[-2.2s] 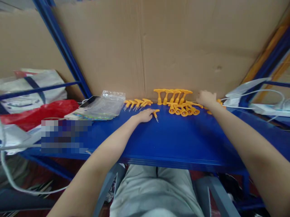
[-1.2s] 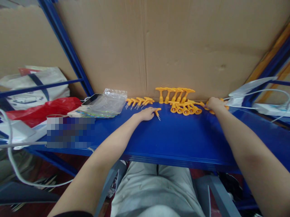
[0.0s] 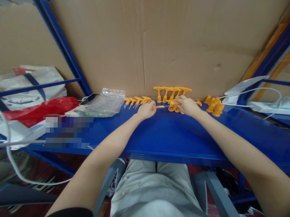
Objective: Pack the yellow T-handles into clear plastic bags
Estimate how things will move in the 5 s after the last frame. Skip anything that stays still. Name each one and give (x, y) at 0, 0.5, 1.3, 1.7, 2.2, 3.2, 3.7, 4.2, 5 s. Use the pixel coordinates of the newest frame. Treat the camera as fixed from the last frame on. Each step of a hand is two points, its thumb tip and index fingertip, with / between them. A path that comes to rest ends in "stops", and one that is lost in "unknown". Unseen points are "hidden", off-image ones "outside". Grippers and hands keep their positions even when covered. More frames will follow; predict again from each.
yellow T-handle corkscrew: (158, 107) (157, 106) (158, 107) (158, 105) (157, 104) (157, 105) (162, 100) (169, 102) (168, 101)
yellow plastic corkscrew sleeve: (177, 102) (175, 104) (169, 107) (169, 104) (168, 104) (169, 105) (173, 99) (169, 108) (166, 107)
left hand: (154, 108)/(155, 106) (154, 107)/(153, 106) (159, 108)/(157, 106) (158, 106)/(155, 104) (158, 106)/(154, 104) (158, 106)/(155, 104) (154, 104)/(153, 96) (148, 110)/(146, 108) (143, 100)/(146, 100)
right hand: (176, 105)/(171, 101) (175, 106)/(171, 103) (169, 109)/(163, 104) (169, 107)/(168, 103) (168, 107)/(170, 104) (169, 103)/(170, 106) (171, 100)/(174, 98) (171, 107)/(166, 101) (169, 110)/(161, 105)

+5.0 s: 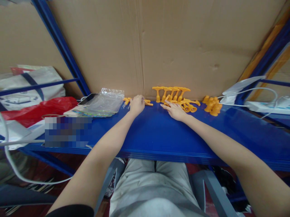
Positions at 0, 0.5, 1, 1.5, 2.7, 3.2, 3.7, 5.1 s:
yellow T-handle corkscrew: (146, 102) (146, 103) (146, 103) (149, 107) (150, 109) (154, 111) (154, 109) (156, 108)
yellow plastic corkscrew sleeve: hidden hidden hidden hidden hidden hidden (206, 103) (176, 105)
left hand: (142, 100)/(145, 100) (144, 96)/(146, 96) (149, 100)/(148, 104) (151, 106)/(150, 108) (156, 111)/(151, 114) (156, 116)/(151, 115) (157, 113)/(152, 114) (153, 110)/(152, 107)
right hand: (168, 110)/(160, 105) (167, 111)/(160, 107) (168, 111)/(160, 106) (168, 110)/(161, 105) (212, 98)/(214, 97) (207, 104)/(209, 103) (200, 104)/(202, 103) (175, 107)/(173, 103)

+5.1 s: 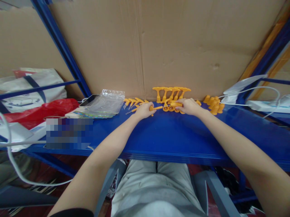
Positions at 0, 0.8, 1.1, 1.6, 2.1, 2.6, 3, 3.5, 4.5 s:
yellow T-handle corkscrew: (157, 108) (158, 107) (158, 107) (157, 106) (157, 106) (157, 106) (159, 104) (160, 98) (160, 101)
yellow plastic corkscrew sleeve: (176, 105) (171, 106) (169, 106) (168, 106) (169, 105) (168, 105) (169, 103) (168, 99) (160, 107)
left hand: (154, 110)/(153, 108) (158, 108)/(156, 107) (157, 108)/(155, 106) (158, 107)/(154, 104) (158, 107)/(155, 104) (158, 107)/(155, 105) (157, 105)/(156, 99) (146, 110)/(149, 105) (147, 110)/(148, 107)
right hand: (176, 107)/(174, 103) (170, 109)/(167, 103) (172, 108)/(171, 104) (170, 101)/(171, 107) (169, 101)/(170, 108) (169, 106)/(169, 105) (170, 103)/(171, 103) (165, 102)/(163, 98) (161, 107)/(157, 105)

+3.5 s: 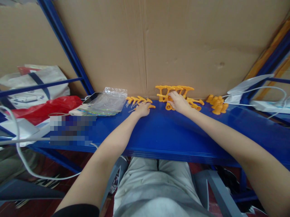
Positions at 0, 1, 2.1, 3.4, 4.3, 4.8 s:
yellow plastic corkscrew sleeve: (171, 98) (163, 106) stops
yellow T-handle corkscrew: (149, 107) (149, 107) (152, 113) (155, 113) (162, 105) (162, 107)
yellow plastic corkscrew sleeve: hidden hidden hidden (212, 109) (185, 106) (179, 107)
left hand: (149, 108)/(151, 104) (149, 109)/(150, 105) (152, 109)/(154, 108) (150, 111)/(155, 110) (157, 107)/(158, 104) (159, 108)/(159, 105)
right hand: (168, 101)/(166, 96) (163, 106)/(159, 104) (166, 106)/(162, 99) (205, 107)/(211, 110) (183, 108)/(178, 105) (177, 109)/(172, 103)

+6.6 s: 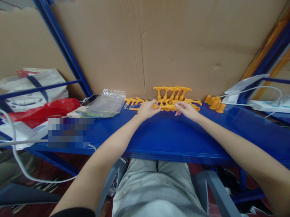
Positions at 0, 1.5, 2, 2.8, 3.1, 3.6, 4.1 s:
right hand: (173, 106)/(174, 106) (174, 109)/(174, 105) (174, 102)/(176, 110) (174, 105)/(173, 105) (170, 109)/(168, 105) (165, 107)/(165, 108) (168, 109)/(168, 107)

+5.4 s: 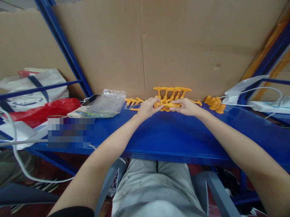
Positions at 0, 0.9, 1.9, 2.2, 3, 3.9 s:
yellow plastic corkscrew sleeve: (174, 105) (174, 107) (166, 111) (166, 109) (158, 109) (157, 108)
left hand: (161, 106)/(159, 102) (161, 107)/(159, 103) (155, 107)/(157, 103) (161, 108)/(164, 104) (158, 106)/(160, 105) (154, 107)/(156, 108)
right hand: (168, 109)/(167, 108) (169, 109)/(173, 112) (162, 114)/(161, 107) (163, 112)/(162, 105) (162, 117)/(157, 109) (161, 117)/(157, 114)

